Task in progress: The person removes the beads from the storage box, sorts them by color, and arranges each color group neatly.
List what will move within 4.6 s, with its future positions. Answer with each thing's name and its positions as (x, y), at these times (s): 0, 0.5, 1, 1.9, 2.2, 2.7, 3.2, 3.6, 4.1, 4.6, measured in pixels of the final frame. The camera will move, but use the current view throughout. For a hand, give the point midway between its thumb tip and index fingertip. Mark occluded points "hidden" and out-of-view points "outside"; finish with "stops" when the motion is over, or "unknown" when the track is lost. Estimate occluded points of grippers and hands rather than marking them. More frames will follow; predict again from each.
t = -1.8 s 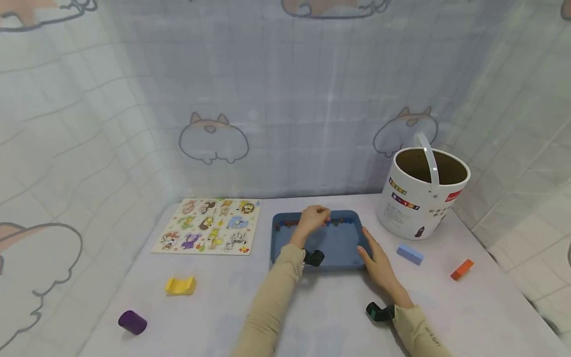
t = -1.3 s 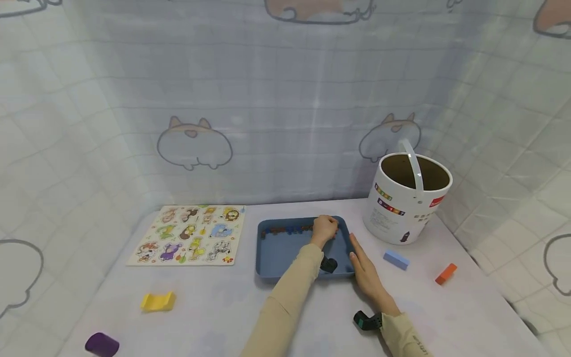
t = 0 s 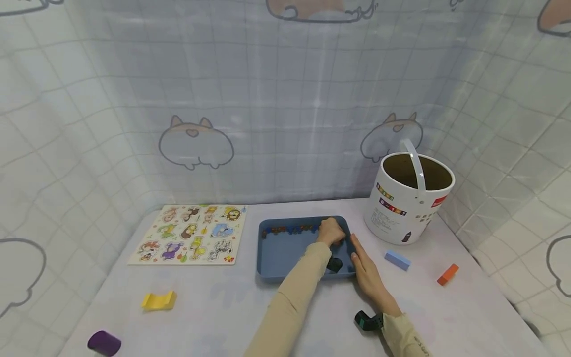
blue bead: hidden hidden (336, 271) (344, 300) stops
blue bead: hidden hidden hidden (349, 255) hidden hidden hidden (331, 253) (327, 290) (337, 299)
left hand: (333, 237) (328, 231) (332, 274) (343, 281) (340, 256) (342, 272) (345, 262) (327, 256) (321, 295) (331, 303)

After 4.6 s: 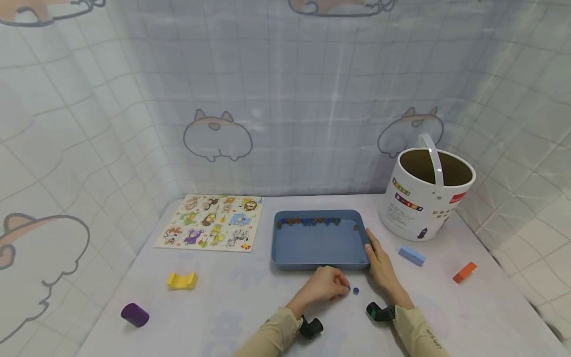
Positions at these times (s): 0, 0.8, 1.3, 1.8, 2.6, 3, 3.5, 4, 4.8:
brown bead: hidden hidden hidden hidden (342, 225) (347, 260) (358, 315) stops
left hand: (342, 293) (341, 244) (331, 221) (330, 227) (337, 227) (343, 263) (351, 319) (358, 319) (345, 220)

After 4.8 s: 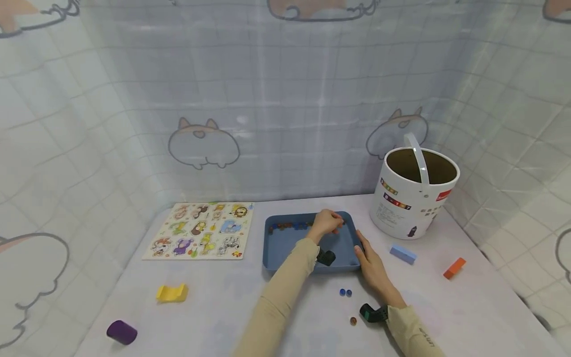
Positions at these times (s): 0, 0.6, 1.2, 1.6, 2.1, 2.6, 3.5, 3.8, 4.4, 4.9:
brown bead: hidden hidden (350, 223) (342, 253) (344, 323) stops
left hand: (336, 222) (338, 231) (343, 226) (336, 256) (337, 326) (342, 297) (324, 221) (324, 225) (326, 224) (328, 230)

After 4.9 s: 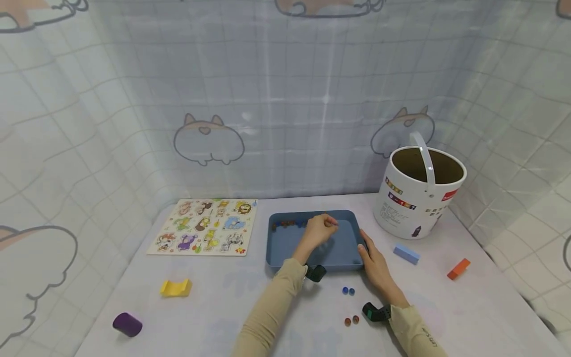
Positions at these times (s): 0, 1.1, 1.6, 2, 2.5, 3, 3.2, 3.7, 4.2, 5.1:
blue bead: (337, 226) (341, 290) stops
brown bead: hidden hidden hidden hidden hidden hidden hidden (328, 224) (323, 253) (338, 318)
left hand: (332, 228) (335, 296) (334, 266) (323, 219) (322, 221) (322, 225) (323, 224) (322, 226) (317, 255) (331, 320)

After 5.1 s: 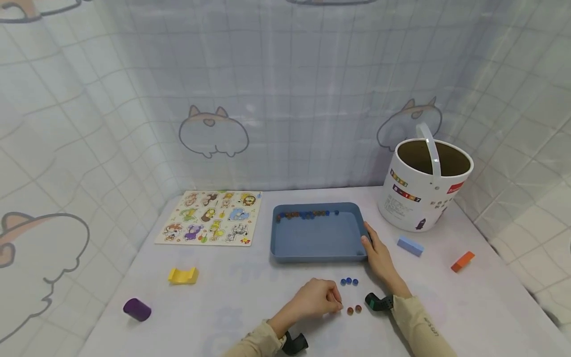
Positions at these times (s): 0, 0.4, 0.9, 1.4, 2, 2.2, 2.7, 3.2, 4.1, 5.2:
blue bead: (336, 212) (336, 212) (336, 212) (336, 212) hidden hidden hidden hidden (334, 232) (337, 282)
left hand: (334, 310) (337, 316) (333, 281) (329, 235) (331, 209) (330, 209) (330, 217) (331, 219) (328, 235) (331, 286)

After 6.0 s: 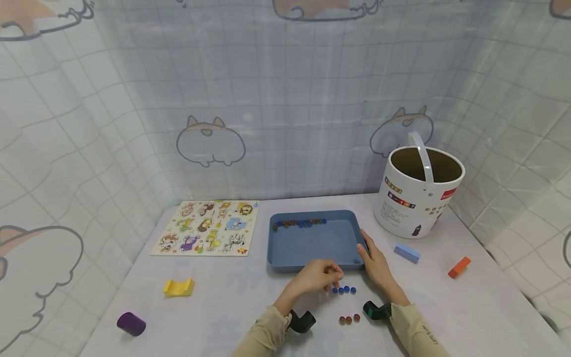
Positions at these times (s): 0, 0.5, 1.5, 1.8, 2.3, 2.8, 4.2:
blue bead: (324, 221) (324, 221) hidden hidden hidden (327, 227) (330, 290)
left hand: (337, 279) (326, 243) (316, 219) (318, 220) (318, 226) (320, 228) (322, 296)

